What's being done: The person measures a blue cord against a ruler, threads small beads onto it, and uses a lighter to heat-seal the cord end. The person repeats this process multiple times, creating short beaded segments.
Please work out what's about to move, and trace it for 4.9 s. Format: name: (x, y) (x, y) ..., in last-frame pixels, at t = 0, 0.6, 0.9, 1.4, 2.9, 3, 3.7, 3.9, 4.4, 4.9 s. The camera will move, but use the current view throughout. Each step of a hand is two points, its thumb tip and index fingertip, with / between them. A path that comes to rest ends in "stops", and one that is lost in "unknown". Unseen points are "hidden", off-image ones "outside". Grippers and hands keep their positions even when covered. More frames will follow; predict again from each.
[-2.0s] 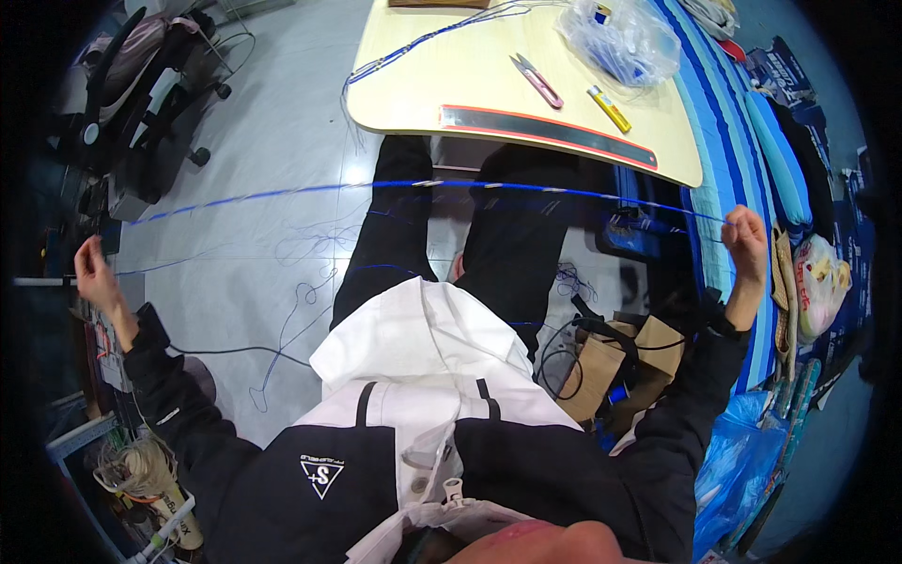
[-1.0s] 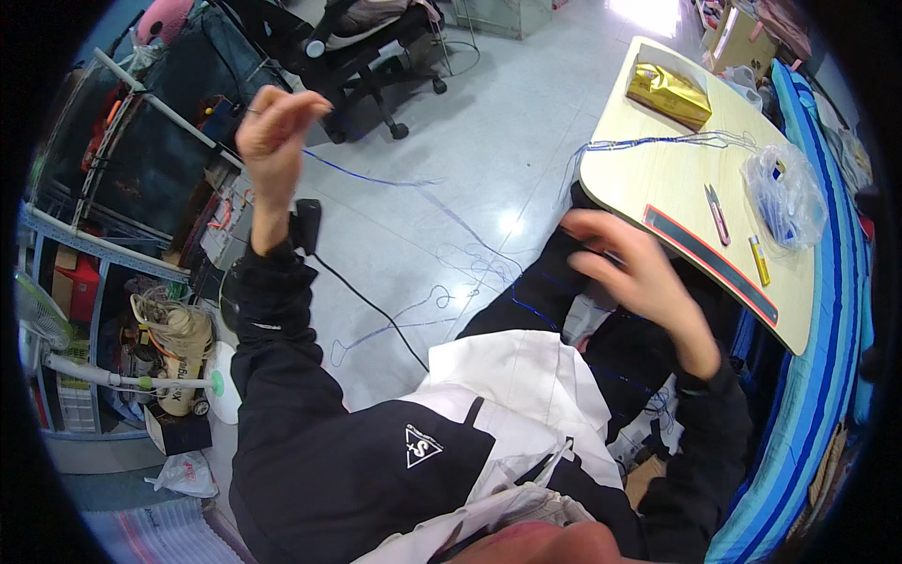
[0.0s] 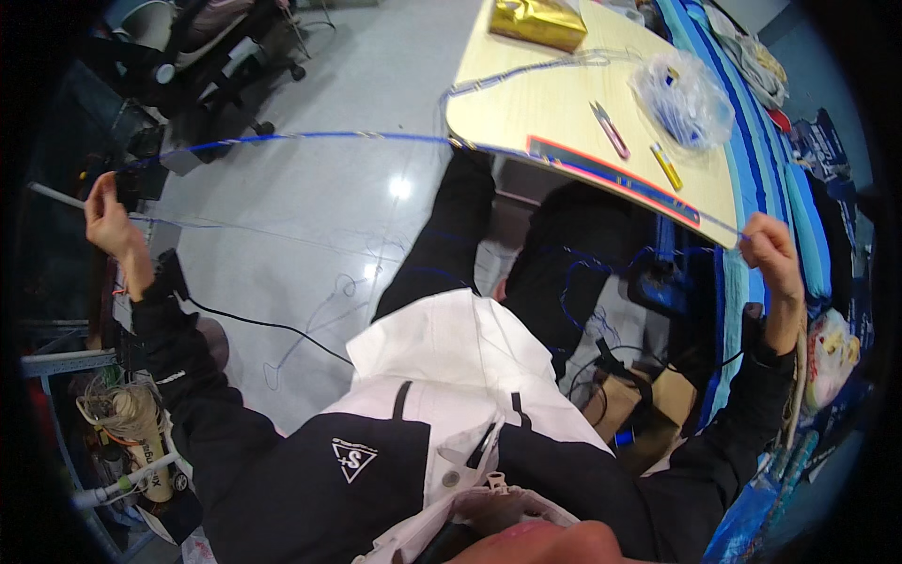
blue beaded cord: (423, 138) (382, 73) (499, 169) (545, 128) (380, 175) (384, 159) (464, 74) (475, 119) (407, 286) (330, 220)
left hand: (107, 179)/(106, 174) (87, 244)/(87, 245) (96, 266)/(99, 273) (103, 255)/(107, 258) (174, 126)/(171, 118) (176, 131)/(172, 124) (86, 181)/(86, 177) (92, 189)/(91, 188) (132, 163)/(120, 161) (144, 144)/(135, 144)

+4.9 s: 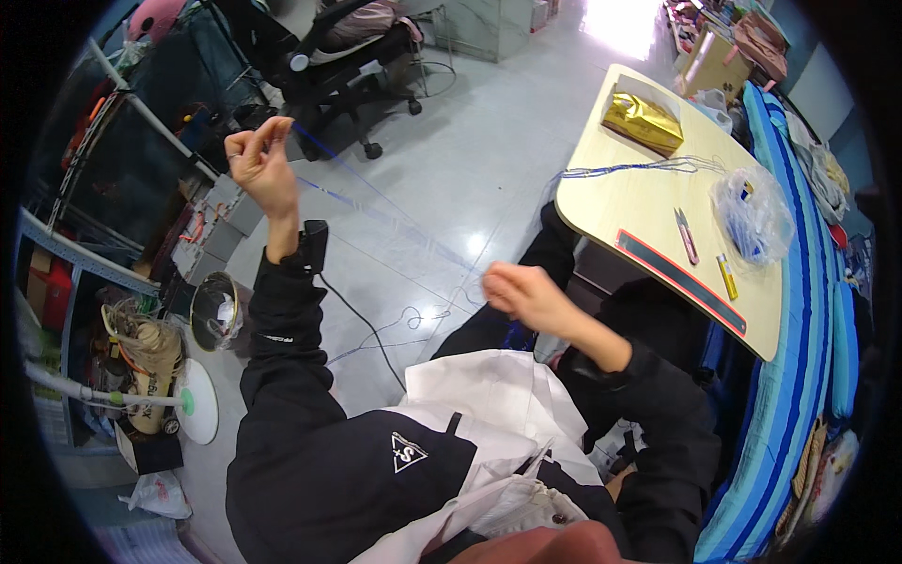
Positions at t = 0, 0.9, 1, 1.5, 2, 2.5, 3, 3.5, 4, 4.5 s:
blue beaded cord: (444, 254) (502, 308) (508, 311) (593, 316) (613, 289) (623, 288) (640, 270) (644, 254) (648, 253) (665, 291)
left hand: (289, 121)/(281, 117) (453, 204)/(459, 196) (472, 204)/(473, 200) (597, 286)/(596, 301) (599, 269)/(604, 290) (604, 283)/(603, 287) (610, 251)/(619, 247) (611, 242)/(616, 243) (515, 161)/(520, 163) (325, 107)/(331, 103)
right hand: (486, 282)/(490, 300) (501, 247)/(498, 207) (512, 215)/(503, 213) (675, 214)/(668, 221) (698, 275)/(692, 281) (711, 291)/(707, 298) (695, 306)/(703, 305) (735, 288)/(718, 303) (745, 345)/(732, 359) (749, 378)/(745, 389)

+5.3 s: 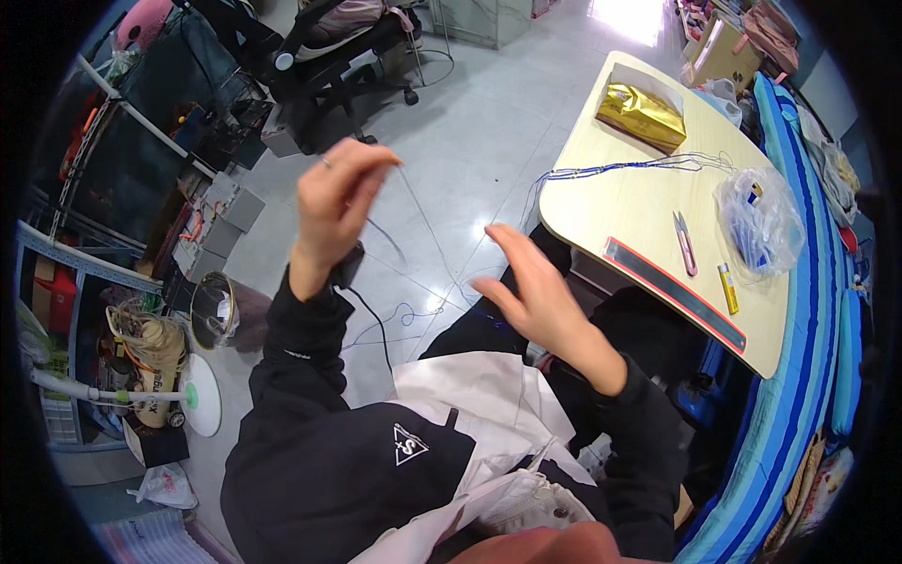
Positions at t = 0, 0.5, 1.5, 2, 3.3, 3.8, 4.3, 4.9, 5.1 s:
blue beaded cord: (476, 310) (563, 293) (605, 298) (604, 299) (623, 304) (630, 304) (574, 283) (592, 256) (592, 256)
left hand: (377, 162)/(388, 155) (573, 260)/(576, 270) (596, 253)/(601, 250) (599, 248)/(600, 244) (591, 246)/(592, 240) stops
right hand: (492, 295)/(501, 248) (584, 181)/(576, 196) (710, 318)/(710, 327) (701, 322)/(707, 323) (707, 323)/(711, 330) (722, 328)/(719, 331) (560, 295)/(564, 284) (537, 311)/(537, 302) (528, 314)/(528, 304)

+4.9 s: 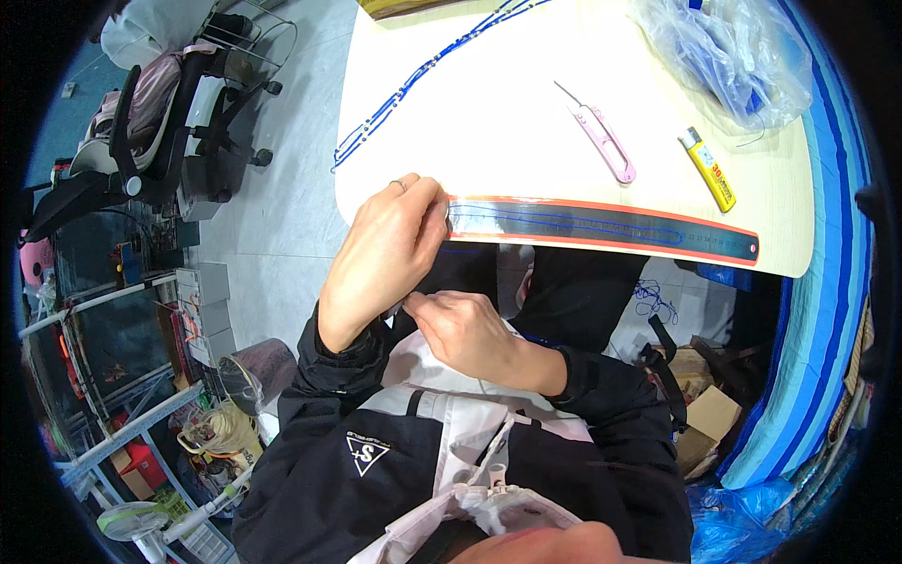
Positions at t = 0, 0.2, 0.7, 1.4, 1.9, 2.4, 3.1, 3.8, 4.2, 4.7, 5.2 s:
blue beaded cord: (458, 216) (458, 216) (502, 295) (509, 278) (517, 285) (488, 283) (477, 345) (439, 344) (440, 332) (441, 345) (456, 357)
left hand: (440, 207)/(433, 208) (440, 207)/(434, 208) (440, 211)/(439, 211) (439, 214)/(436, 210) (434, 211)/(432, 211) (449, 241)/(457, 232) (456, 354)/(456, 350) (437, 343)/(450, 340) (426, 332)/(444, 332) (424, 344)/(437, 342) (438, 373)/(453, 375)
right hand: (423, 317)/(417, 307) (414, 326)/(410, 313) (678, 235)/(693, 219) (679, 226)/(688, 232) (713, 235)/(715, 239) (520, 301)/(551, 237) (501, 331)/(496, 343) (468, 350)/(460, 356) (471, 350)/(461, 345) (461, 371)/(471, 360) (473, 346)/(459, 340)

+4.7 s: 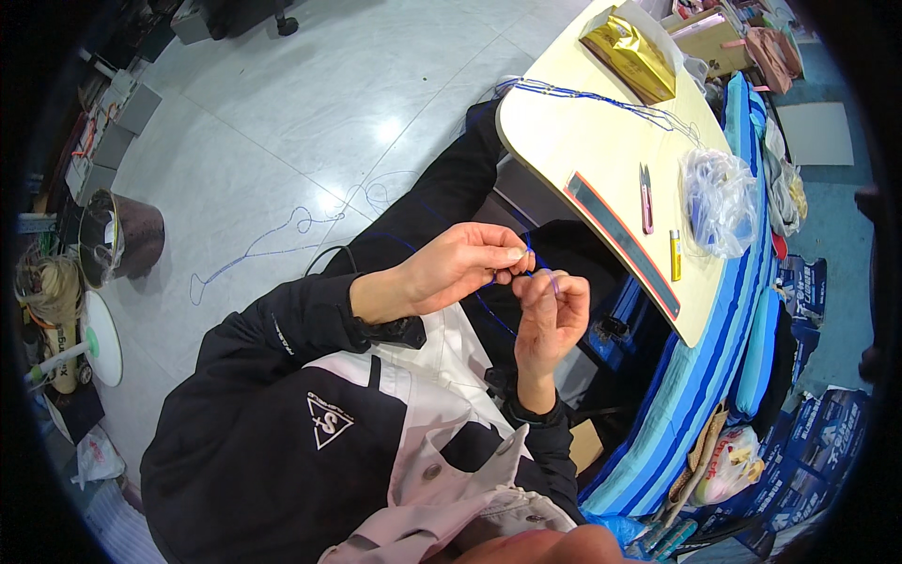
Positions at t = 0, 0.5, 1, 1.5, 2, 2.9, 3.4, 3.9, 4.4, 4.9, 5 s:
blue beaded cord: (531, 262) (522, 281) (520, 285) (521, 286) (525, 296) (537, 281) (549, 280) (546, 263) (542, 266) (537, 253) (540, 249)
left hand: (513, 255)/(526, 259) (508, 287)/(510, 297) (500, 282)/(510, 292) (499, 286)/(509, 296) (509, 288)/(508, 301) (524, 276)/(527, 280) (533, 275)/(535, 281) (533, 255)/(533, 266) (535, 255)/(535, 266) (524, 251)/(529, 259) (521, 253)/(527, 259)
right hand: (541, 290)/(552, 283) (531, 280)/(530, 268) (526, 310)/(512, 301) (535, 300)/(521, 303) (612, 281)/(549, 276) (657, 228)/(578, 214) (655, 222)/(603, 188) (677, 209)/(604, 167) (661, 208)/(596, 159) (654, 213)/(595, 174) (660, 219)/(601, 185)

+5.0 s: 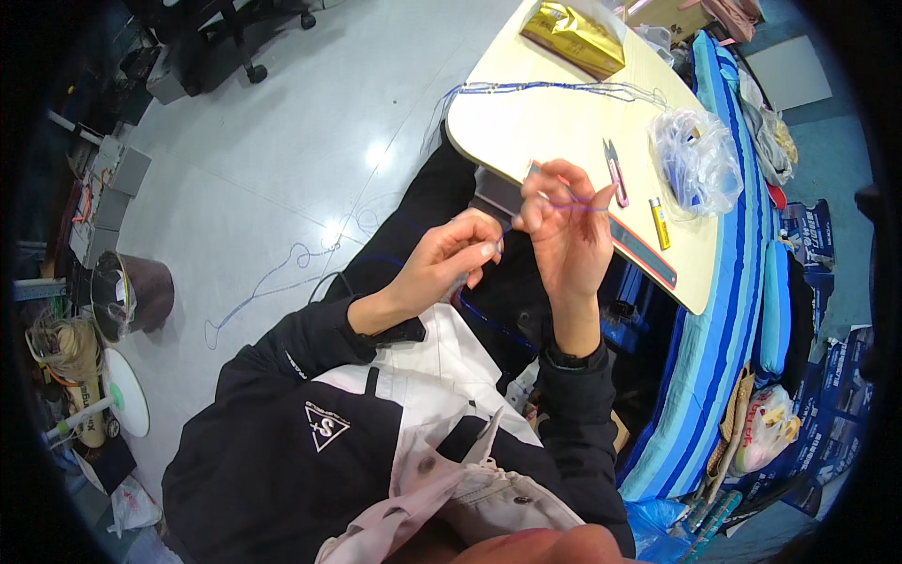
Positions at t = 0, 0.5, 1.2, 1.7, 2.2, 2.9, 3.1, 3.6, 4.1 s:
blue beaded cord: (503, 240) (513, 239) (492, 326) (504, 296) (545, 275) (486, 227) (473, 223) (496, 237) (495, 250)
left hand: (487, 247)/(495, 253) (487, 253)/(486, 256) (469, 229)/(467, 233) (481, 266)/(486, 273) (542, 269)/(548, 267) (479, 229)/(489, 229) (466, 222)/(473, 222) (471, 238)/(475, 242) (475, 252)/(472, 270)
right hand: (619, 186)/(550, 166) (667, 233)/(612, 197) (449, 432)/(458, 405) (723, 298)/(683, 296) (754, 290)/(716, 285) (522, 259)/(542, 243) (462, 275)/(465, 260) (553, 242)/(535, 244) (520, 241)/(505, 262)

